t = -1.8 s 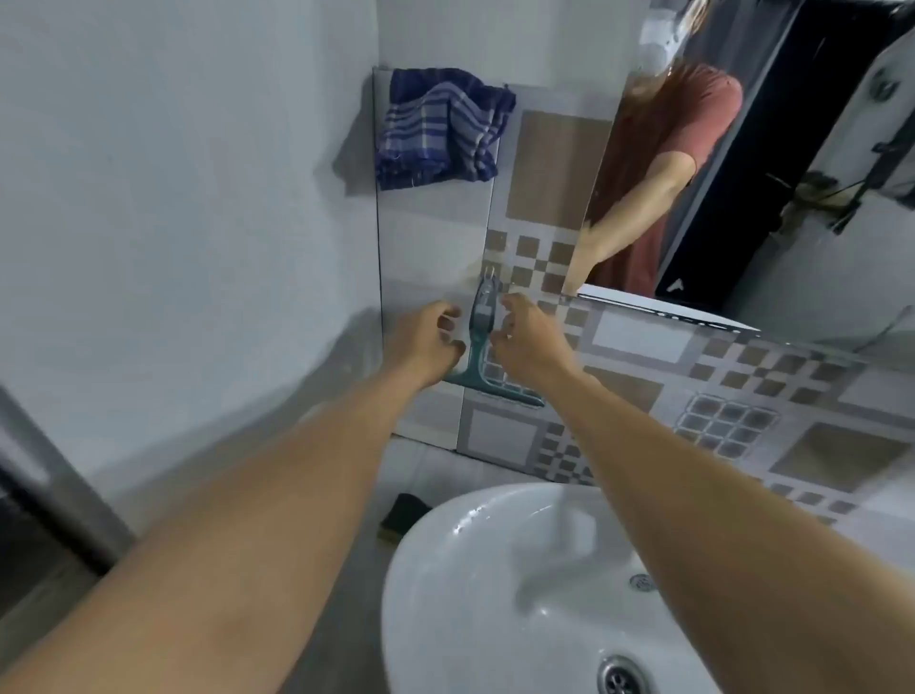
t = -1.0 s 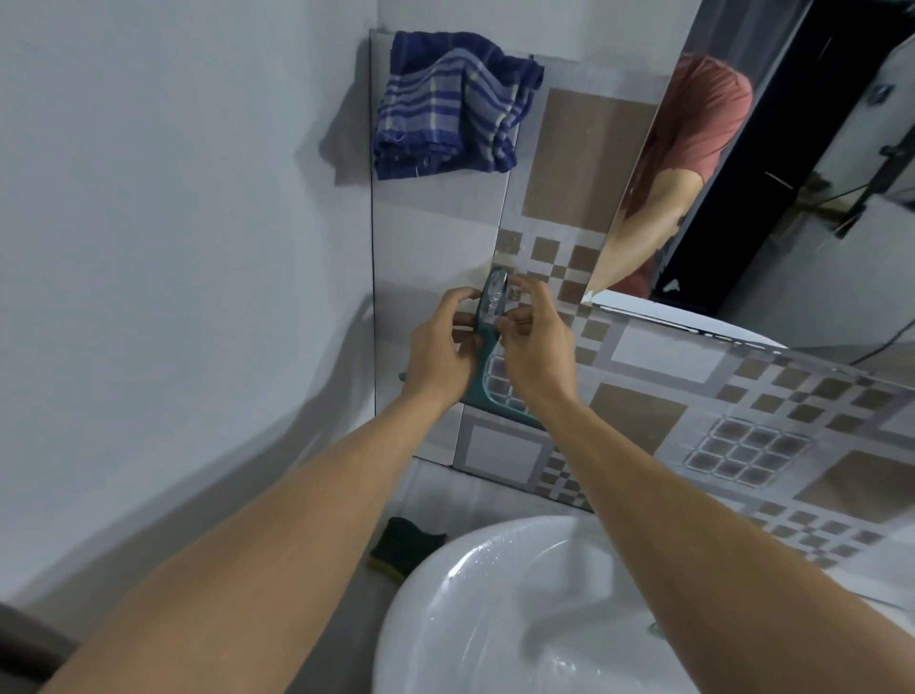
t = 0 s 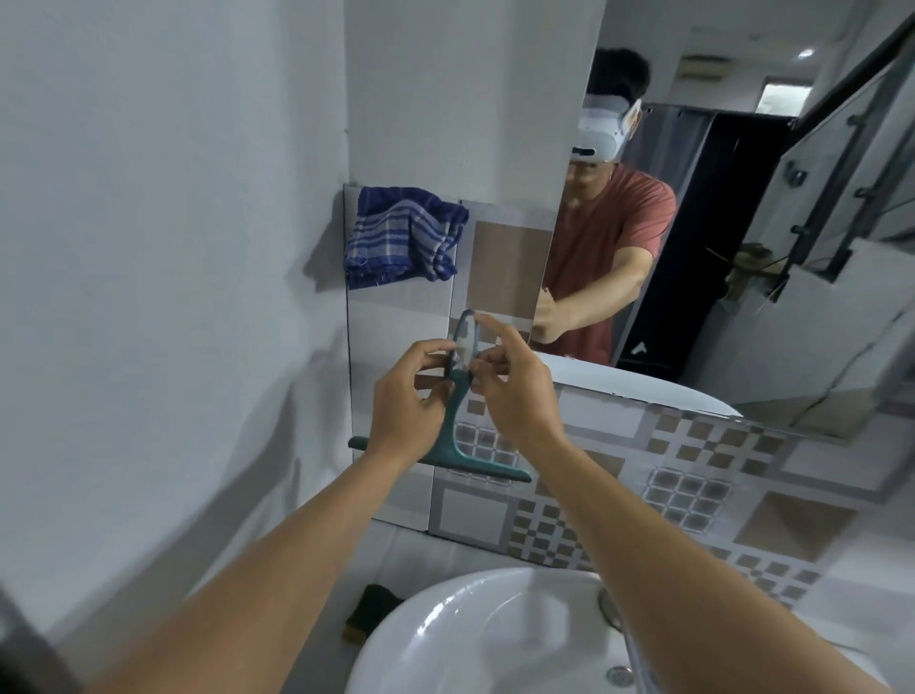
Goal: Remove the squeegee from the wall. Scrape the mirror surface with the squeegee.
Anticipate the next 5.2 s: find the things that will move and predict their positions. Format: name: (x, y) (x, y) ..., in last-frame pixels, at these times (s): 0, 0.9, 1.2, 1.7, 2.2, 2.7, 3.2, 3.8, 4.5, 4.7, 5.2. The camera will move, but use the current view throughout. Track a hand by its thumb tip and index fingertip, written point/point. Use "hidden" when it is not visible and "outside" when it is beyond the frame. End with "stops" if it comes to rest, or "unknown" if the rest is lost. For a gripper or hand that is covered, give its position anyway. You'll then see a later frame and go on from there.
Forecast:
teal squeegee: (448, 426) (626, 447) (705, 410) (768, 249) (807, 56) outside outside outside outside outside outside
left hand: (453, 383)/(456, 347) (700, 382)/(767, 331) (803, 436)/(836, 328) (774, 272)/(840, 222) (834, 84)/(878, 48) (663, 50)/outside (664, 189)/(668, 99) (669, 189)/(669, 88) stops
right hand: (484, 367)/(480, 314) (802, 402)/(804, 302) (908, 413)/outside outside outside outside outside outside outside outside outside

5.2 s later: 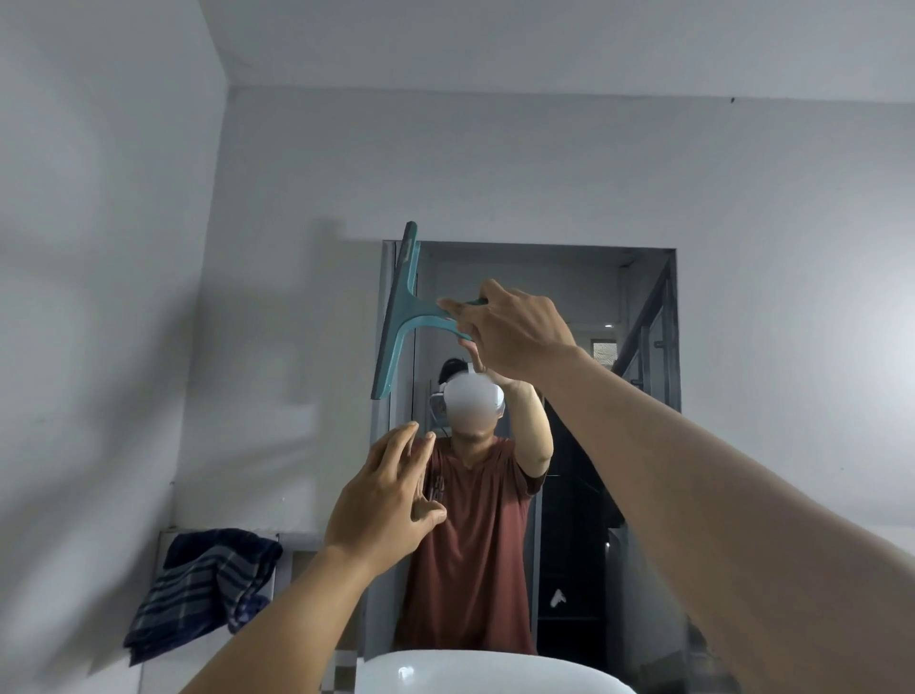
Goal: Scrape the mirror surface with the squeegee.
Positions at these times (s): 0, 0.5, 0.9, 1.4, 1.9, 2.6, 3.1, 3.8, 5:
teal squeegee: (416, 310) (469, 314) (521, 319) (521, 319) (556, 320) (591, 347) (609, 378) (556, 411) (459, 446)
left hand: (445, 516)/(428, 438) (446, 517)/(429, 438) (443, 499)/(427, 438) (414, 432)/(407, 363) (411, 437)/(405, 362) (411, 437)/(406, 361) (405, 440)/(404, 363) (385, 532)/(389, 461) (360, 629)/(374, 563)
right hand: (465, 316)/(442, 285) (519, 332)/(497, 295) (569, 345)/(555, 304) (568, 350)/(558, 311) (602, 359)/(597, 322) (616, 398)/(620, 355) (610, 430)/(631, 395) (527, 439)/(564, 427) (449, 505)/(478, 460)

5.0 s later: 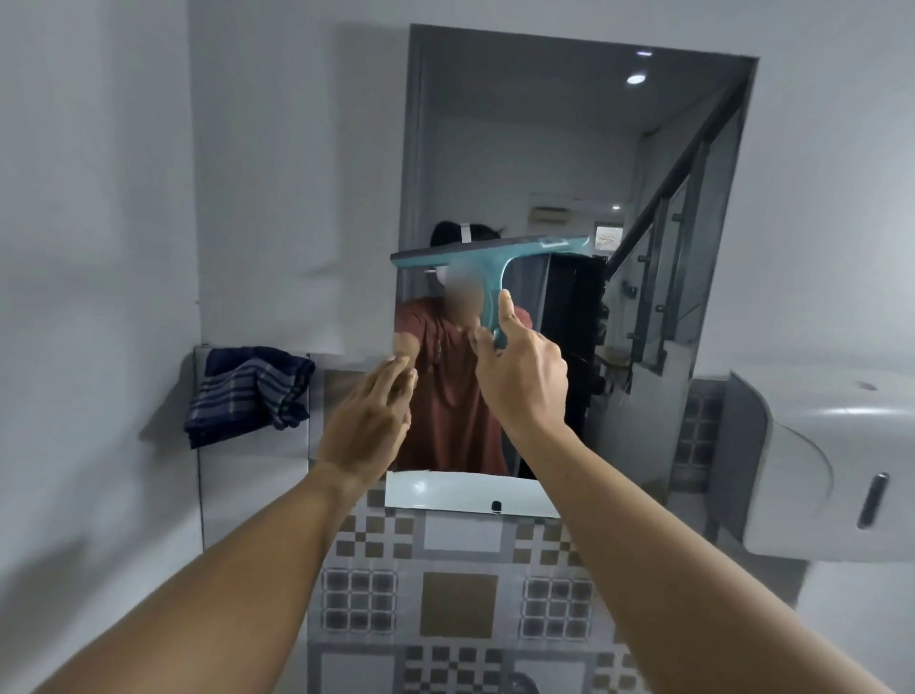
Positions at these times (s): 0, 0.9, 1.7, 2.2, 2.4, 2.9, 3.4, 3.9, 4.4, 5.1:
teal squeegee: (492, 270) (515, 304) (635, 313) (639, 355) (621, 379) (584, 410) (520, 424) (496, 435) (504, 466) (568, 448)
left hand: (391, 433)/(401, 381) (404, 441)/(413, 394) (400, 451)/(413, 383) (404, 443)/(414, 380) (403, 445)/(411, 378) (400, 445)/(409, 380) (387, 449)/(396, 381) (387, 448)/(397, 380) (387, 451)/(399, 381) (395, 460)/(411, 383)
right hand: (480, 325)/(509, 286) (547, 345)/(544, 305) (664, 364)/(663, 320) (638, 410)/(658, 372) (600, 425)/(636, 390) (546, 439)/(588, 422) (483, 466)/(526, 438) (485, 498)/(511, 449) (529, 519)/(530, 466) (616, 494)/(601, 445)

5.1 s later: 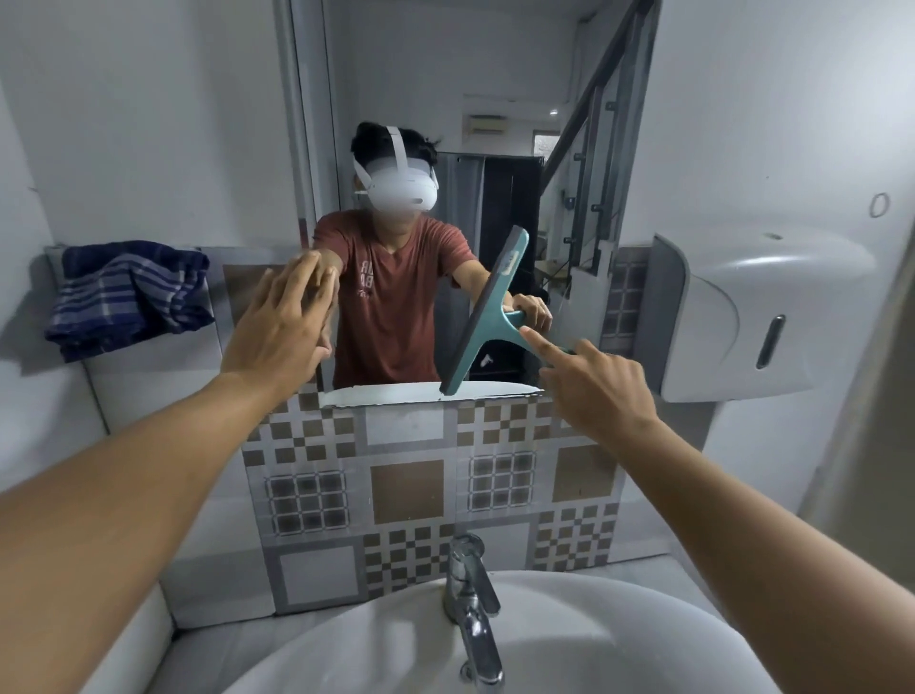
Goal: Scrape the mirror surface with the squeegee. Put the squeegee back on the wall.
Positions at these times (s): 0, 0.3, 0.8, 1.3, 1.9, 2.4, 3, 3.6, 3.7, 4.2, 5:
teal squeegee: (499, 323) (526, 325) (568, 353) (542, 383) (465, 401) (429, 409) (406, 429) (383, 444) (385, 451) (414, 469) (453, 484)
left hand: (321, 358)/(325, 271) (319, 357)/(324, 275) (316, 362)/(324, 281) (320, 366)/(327, 287) (311, 370)/(315, 288) (307, 362)/(314, 289) (295, 344)/(309, 288) (297, 342)/(311, 290) (300, 341)/(313, 290) (377, 440)/(419, 404) (472, 462)/(464, 442)
right hand: (546, 361)/(530, 316) (568, 365)/(557, 317) (581, 401)/(585, 359) (526, 418)/(551, 388) (439, 429)/(477, 412) (405, 454)/(443, 419) (386, 478)/(420, 435) (380, 490)/(400, 442) (391, 491)/(399, 448) (452, 485)/(456, 468) (556, 386)/(544, 363)

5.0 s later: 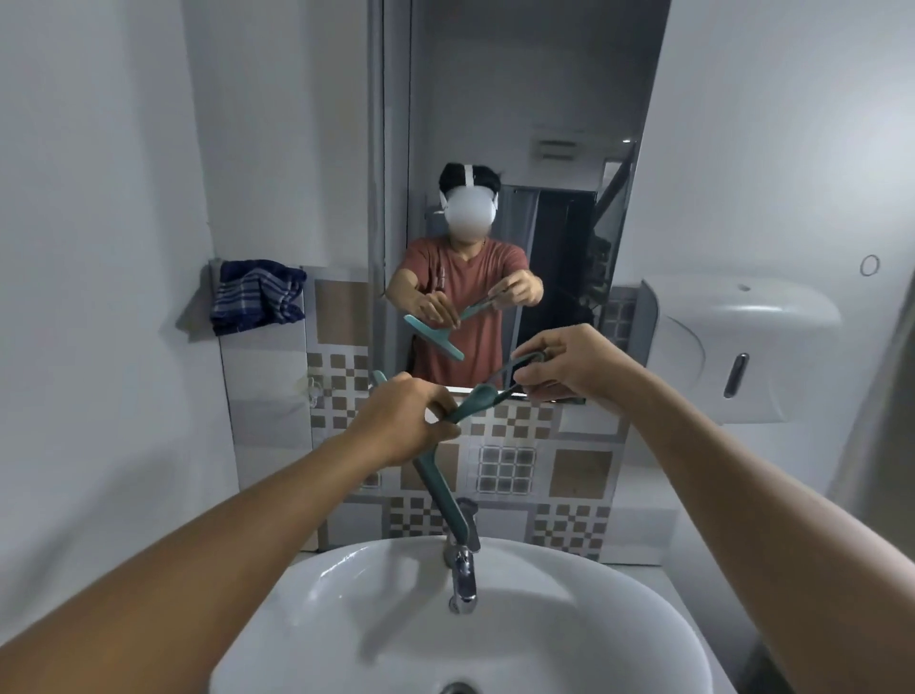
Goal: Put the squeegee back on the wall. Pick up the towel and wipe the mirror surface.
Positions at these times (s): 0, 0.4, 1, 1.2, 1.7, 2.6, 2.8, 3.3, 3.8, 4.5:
teal squeegee: (440, 429) (431, 432) (331, 487) (306, 488) (287, 470) (309, 450) (313, 457) (311, 461) (315, 453) (315, 453)
left hand: (461, 427)/(459, 414) (462, 397)/(462, 379) (337, 426)/(338, 398) (309, 432)/(303, 385) (280, 422)/(287, 387) (304, 408)/(302, 376) (309, 417)/(307, 386) (311, 432)/(306, 401) (269, 389)/(273, 372) (243, 269)/(255, 245)
right hand: (520, 380)/(518, 366) (498, 340)/(490, 317) (354, 384)/(346, 350) (324, 396)/(317, 364) (302, 392)/(299, 365) (317, 387)/(318, 357) (322, 397)/(317, 378) (319, 412)/(317, 382) (326, 371)/(316, 364) (289, 274)/(295, 259)

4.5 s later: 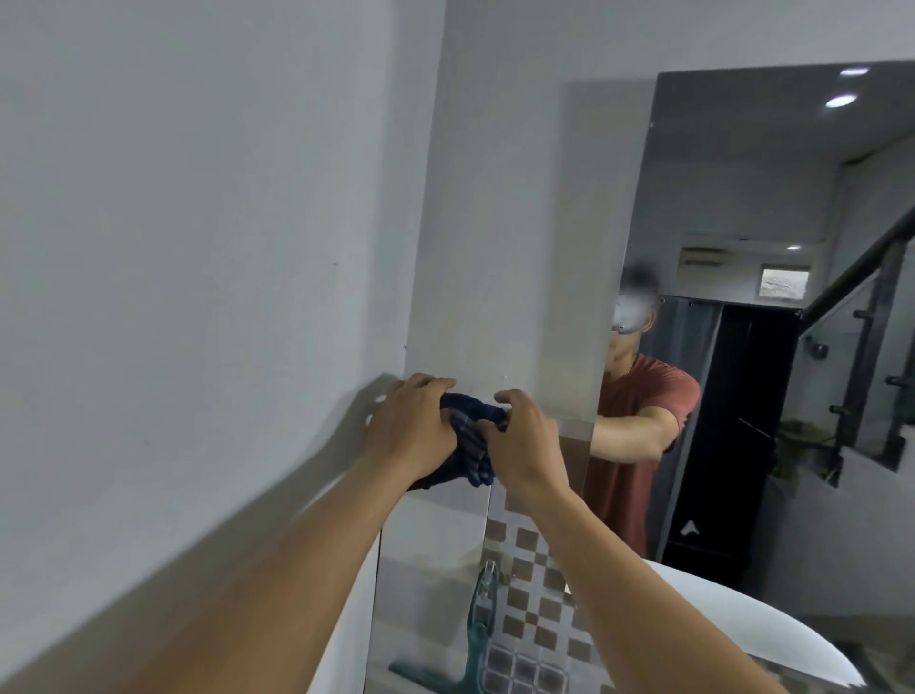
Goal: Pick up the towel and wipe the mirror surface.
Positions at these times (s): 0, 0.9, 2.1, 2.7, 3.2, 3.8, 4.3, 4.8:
blue plaid towel: (460, 438) (593, 468) (881, 189) (797, 127) (749, 134) (862, 141) outside outside
left hand: (439, 409)/(453, 378) (596, 404)/(597, 398) (649, 252)/(654, 200) (646, 284)/(644, 218) (680, 322)/(650, 259) (680, 348)/(650, 281) (721, 335)/(682, 286) (708, 361)/(684, 305)
right hand: (491, 420)/(497, 398) (673, 417)/(665, 386) (763, 168)/(834, 123) (723, 139)/(761, 68) (667, 145)/(705, 68) (769, 144)/(816, 62) outside outside

